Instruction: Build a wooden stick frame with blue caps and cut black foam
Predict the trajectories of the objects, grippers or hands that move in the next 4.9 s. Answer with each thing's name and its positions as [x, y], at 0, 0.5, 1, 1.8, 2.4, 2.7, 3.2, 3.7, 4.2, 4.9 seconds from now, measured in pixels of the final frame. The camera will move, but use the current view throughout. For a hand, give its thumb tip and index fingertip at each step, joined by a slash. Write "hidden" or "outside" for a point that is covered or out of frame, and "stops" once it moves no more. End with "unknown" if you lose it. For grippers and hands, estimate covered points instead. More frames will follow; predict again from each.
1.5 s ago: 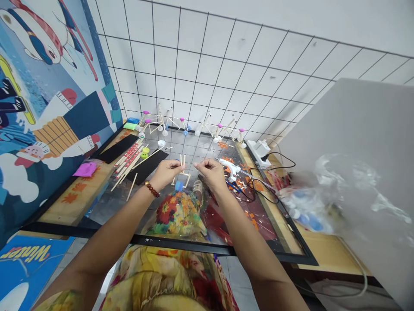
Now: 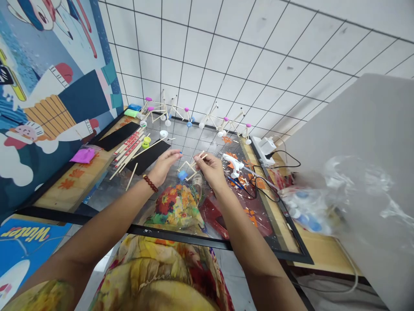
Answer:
left hand: [183, 157]/[182, 153] [193, 177]/[191, 161] [193, 178]/[191, 164] stops

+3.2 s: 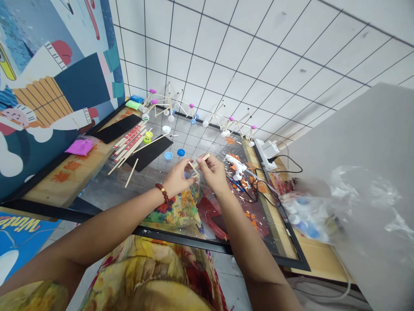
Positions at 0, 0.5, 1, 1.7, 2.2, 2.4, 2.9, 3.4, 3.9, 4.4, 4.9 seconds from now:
wooden stick frame with blue cap: [193, 168] [194, 169] [194, 169] [193, 169] [193, 169] [194, 169] [194, 169] [196, 163] [192, 167] [186, 159] [182, 153]
left hand: [196, 179]/[194, 164] [196, 179]/[194, 163] [196, 178]/[195, 163] [196, 179]/[195, 164] [196, 178]/[194, 165] [196, 178]/[194, 166] [196, 178]/[196, 162] [197, 179]/[205, 164] [190, 165]/[206, 174] [183, 148]/[202, 161] [174, 140]/[196, 153]

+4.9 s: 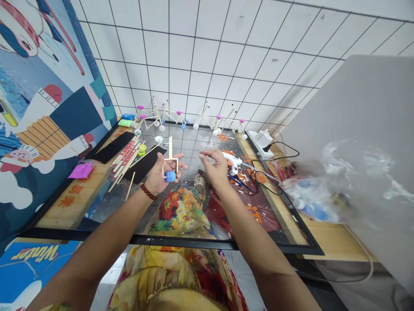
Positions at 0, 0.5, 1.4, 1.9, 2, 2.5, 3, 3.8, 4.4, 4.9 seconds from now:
wooden stick frame with blue cap: [171, 161] [173, 162] [186, 170] [188, 173] stops
left hand: [160, 150]/[185, 157] [164, 153]/[185, 160] [194, 182]/[186, 164] [194, 182]/[189, 166] [193, 181]/[189, 166] [189, 172]/[188, 169] [191, 174]/[190, 170] [191, 176]/[188, 175] [194, 182]/[189, 171] [190, 175]/[187, 174]
right hand: [201, 156]/[200, 153] [183, 171]/[184, 174] [187, 164]/[189, 161] [186, 164]/[192, 176] [185, 164]/[191, 177] [188, 165]/[192, 172] [190, 161]/[193, 167] [187, 167]/[189, 169] stops

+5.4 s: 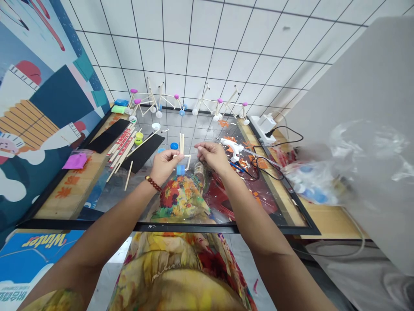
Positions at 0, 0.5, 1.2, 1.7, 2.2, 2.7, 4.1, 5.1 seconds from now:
left hand: [184, 156]/[182, 157] [193, 165]/[189, 157] [192, 165]/[189, 164] [192, 165]/[188, 165] [192, 165]/[189, 163] [193, 167]/[190, 162] [192, 164]/[189, 165] [190, 164]/[187, 166]
right hand: [195, 148]/[194, 147] [186, 152]/[191, 159] [187, 160]/[186, 162] [185, 159]/[187, 163] [186, 155]/[187, 158] stops

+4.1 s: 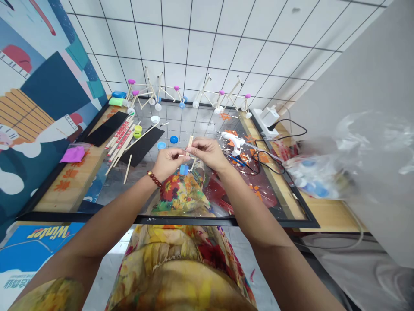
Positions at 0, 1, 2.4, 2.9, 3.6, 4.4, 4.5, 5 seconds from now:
wooden stick frame with blue cap: [187, 156] [187, 156] [188, 155] [187, 157] [178, 146] [182, 147] [185, 149] [185, 150]
left hand: [192, 157]/[189, 158] [190, 158]/[187, 159] [191, 157]/[188, 156] [191, 159]/[189, 159] [184, 148]/[181, 147] [182, 144]/[182, 149] [185, 146]/[184, 152] [189, 152]/[186, 151]
right hand: [186, 149]/[191, 154] [186, 148]/[188, 152] [187, 145]/[189, 151] [187, 143]/[188, 150] [185, 151]/[186, 151] [192, 137]/[191, 138] [191, 139]/[190, 140] [186, 146]/[186, 145]

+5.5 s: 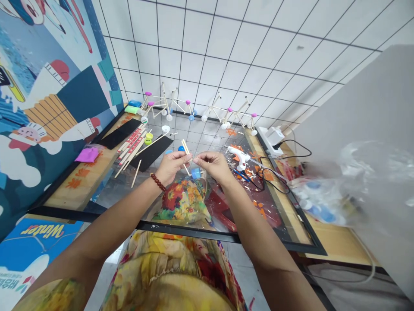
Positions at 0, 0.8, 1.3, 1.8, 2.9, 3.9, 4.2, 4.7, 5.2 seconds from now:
wooden stick frame with blue cap: [190, 160] [188, 163] [191, 162] [191, 159] [168, 145] [163, 140] [178, 141] [189, 146] [184, 141]
left hand: [193, 156]/[191, 157] [193, 157]/[190, 157] [195, 160]/[191, 162] [194, 160]/[191, 159] [177, 145]/[179, 145] [168, 140]/[169, 141] [173, 142]/[173, 145] [183, 146]/[184, 150] [178, 145]/[179, 147]
right hand: [193, 160]/[194, 162] [193, 161]/[195, 163] [193, 160]/[195, 163] [193, 158]/[195, 161] [181, 176]/[182, 152] [338, 196]/[326, 211] [296, 256]/[293, 240] [184, 167]/[192, 160] [283, 167]/[274, 185]

